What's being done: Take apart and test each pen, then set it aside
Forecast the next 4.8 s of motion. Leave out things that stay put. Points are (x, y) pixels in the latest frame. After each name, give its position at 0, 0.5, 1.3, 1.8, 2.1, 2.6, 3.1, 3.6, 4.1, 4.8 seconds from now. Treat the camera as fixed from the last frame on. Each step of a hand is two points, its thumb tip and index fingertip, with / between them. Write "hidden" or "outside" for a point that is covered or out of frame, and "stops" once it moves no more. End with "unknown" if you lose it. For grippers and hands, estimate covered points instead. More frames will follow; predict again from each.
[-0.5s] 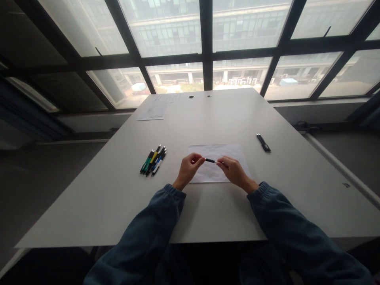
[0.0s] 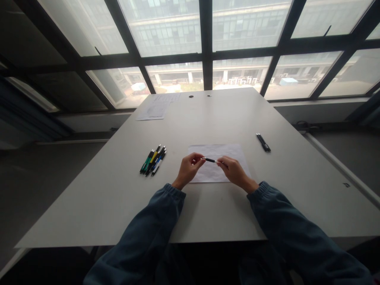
black and white pen: (216, 162) (215, 162) (215, 162) (215, 163) (213, 156) (227, 158) (236, 157) (240, 158) (234, 155) (229, 158)
left hand: (206, 160)/(204, 159) (205, 159)/(204, 161) (207, 161)/(205, 158) (206, 160)/(205, 159) (201, 157)/(201, 156) (208, 163)/(210, 163) (205, 170)/(207, 164) (207, 173)/(210, 167) (210, 177)/(214, 169) (214, 179)/(217, 170)
right hand: (218, 163)/(217, 166) (217, 163)/(216, 166) (217, 166)/(217, 163) (217, 165)/(218, 166) (224, 156)/(224, 155) (233, 149)/(227, 153) (252, 146)/(241, 158) (252, 145)/(243, 158) (230, 151)/(227, 154) (221, 157)/(222, 160)

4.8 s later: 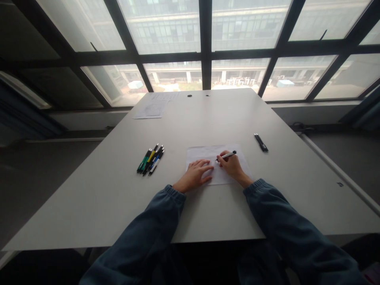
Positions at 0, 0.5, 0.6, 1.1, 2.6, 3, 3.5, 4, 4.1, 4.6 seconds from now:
black and white pen: (226, 157) (234, 156) (230, 158) (218, 162) (259, 135) (255, 136) (254, 138) (255, 144) stops
left hand: (210, 178)/(214, 168) (211, 173)/(213, 163) (212, 171)/(213, 159) (217, 178)/(222, 172) (206, 170)/(209, 163) unknown
right hand: (218, 156)/(219, 159) (225, 152)/(222, 151) (224, 156)/(220, 152) (217, 170)/(212, 157) (259, 133)/(257, 133) (254, 140)/(256, 139) (254, 141)/(256, 141) (245, 140)/(246, 141) (237, 143)/(238, 144) (222, 158)/(219, 159)

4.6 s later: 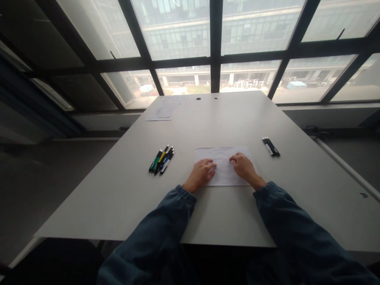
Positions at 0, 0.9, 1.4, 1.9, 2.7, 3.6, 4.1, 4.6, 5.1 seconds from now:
black pen: (164, 160) (164, 160) (163, 155) (164, 152) (218, 157) (225, 154) stops
left hand: (214, 171)/(217, 166) (165, 152)/(165, 149) (166, 160)/(164, 158) (167, 153)/(169, 153) (210, 157)/(209, 152) stops
right hand: (234, 160)/(230, 161) (232, 162)/(229, 162) (231, 162)/(229, 162) (231, 161)/(228, 161) (228, 159)/(227, 161) (237, 154)/(237, 153) stops

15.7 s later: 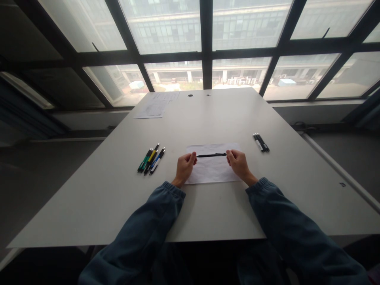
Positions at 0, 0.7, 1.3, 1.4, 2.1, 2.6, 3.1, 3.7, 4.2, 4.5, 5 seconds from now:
left hand: (196, 153)/(196, 164) (196, 153)/(196, 164) (196, 153)/(196, 165) (196, 153)/(196, 165) (196, 153)/(196, 165) (197, 154)/(198, 159) (198, 155)/(198, 154) (198, 155)/(199, 160) (197, 154)/(198, 151) (200, 156)/(200, 153) (201, 158)/(202, 156)
right hand: (227, 150)/(229, 161) (227, 150)/(229, 161) (227, 150)/(229, 162) (227, 150)/(229, 162) (227, 150)/(229, 162) (226, 151)/(225, 156) (224, 154)/(223, 154) (223, 155)/(223, 156) (225, 152)/(225, 153) stops

